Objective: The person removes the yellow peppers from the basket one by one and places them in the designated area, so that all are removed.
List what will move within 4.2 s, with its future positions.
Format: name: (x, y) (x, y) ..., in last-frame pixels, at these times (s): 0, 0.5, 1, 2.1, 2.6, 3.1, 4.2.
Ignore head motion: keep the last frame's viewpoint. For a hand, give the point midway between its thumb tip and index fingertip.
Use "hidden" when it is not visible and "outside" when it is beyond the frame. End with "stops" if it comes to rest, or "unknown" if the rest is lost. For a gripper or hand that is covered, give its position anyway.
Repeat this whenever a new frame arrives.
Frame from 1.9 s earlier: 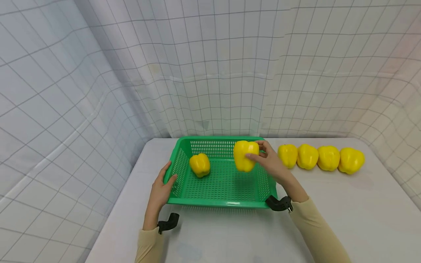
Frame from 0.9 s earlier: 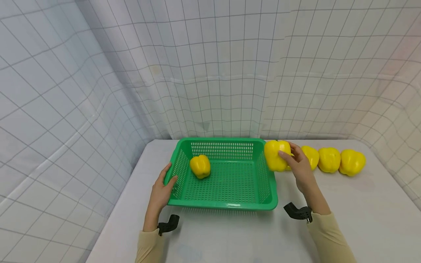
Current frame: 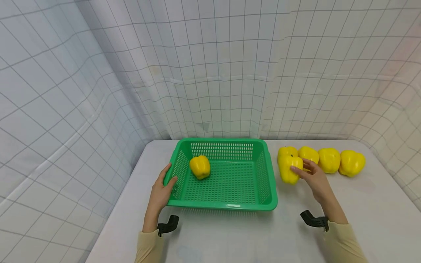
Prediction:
yellow bell pepper: (291, 169) (292, 176) (292, 178) stops
right hand: (290, 162) (291, 167) (291, 170) (293, 173) (296, 172) (304, 168) (256, 148)

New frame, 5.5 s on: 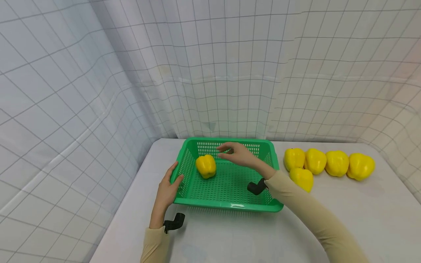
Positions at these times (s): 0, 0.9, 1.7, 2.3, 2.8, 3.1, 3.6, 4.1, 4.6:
yellow bell pepper: (206, 167) (206, 167) (206, 167) (206, 166) (207, 168) (209, 170) (213, 173) (216, 172) (217, 170)
right hand: (211, 153) (202, 156) (200, 161) (200, 162) (201, 164) (202, 166) (206, 168) (210, 168) (211, 166)

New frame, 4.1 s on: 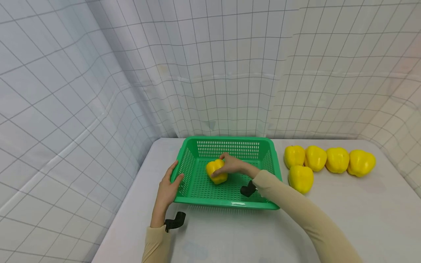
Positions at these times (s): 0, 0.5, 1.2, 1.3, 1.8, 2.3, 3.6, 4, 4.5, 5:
yellow bell pepper: (216, 171) (217, 169) (218, 162) (219, 160) (225, 154) (234, 150) (279, 157) (297, 159) (317, 161) (325, 170)
right hand: (210, 166) (211, 165) (212, 157) (213, 156) (219, 150) (228, 146) (273, 151) (291, 153) (313, 157) (321, 165)

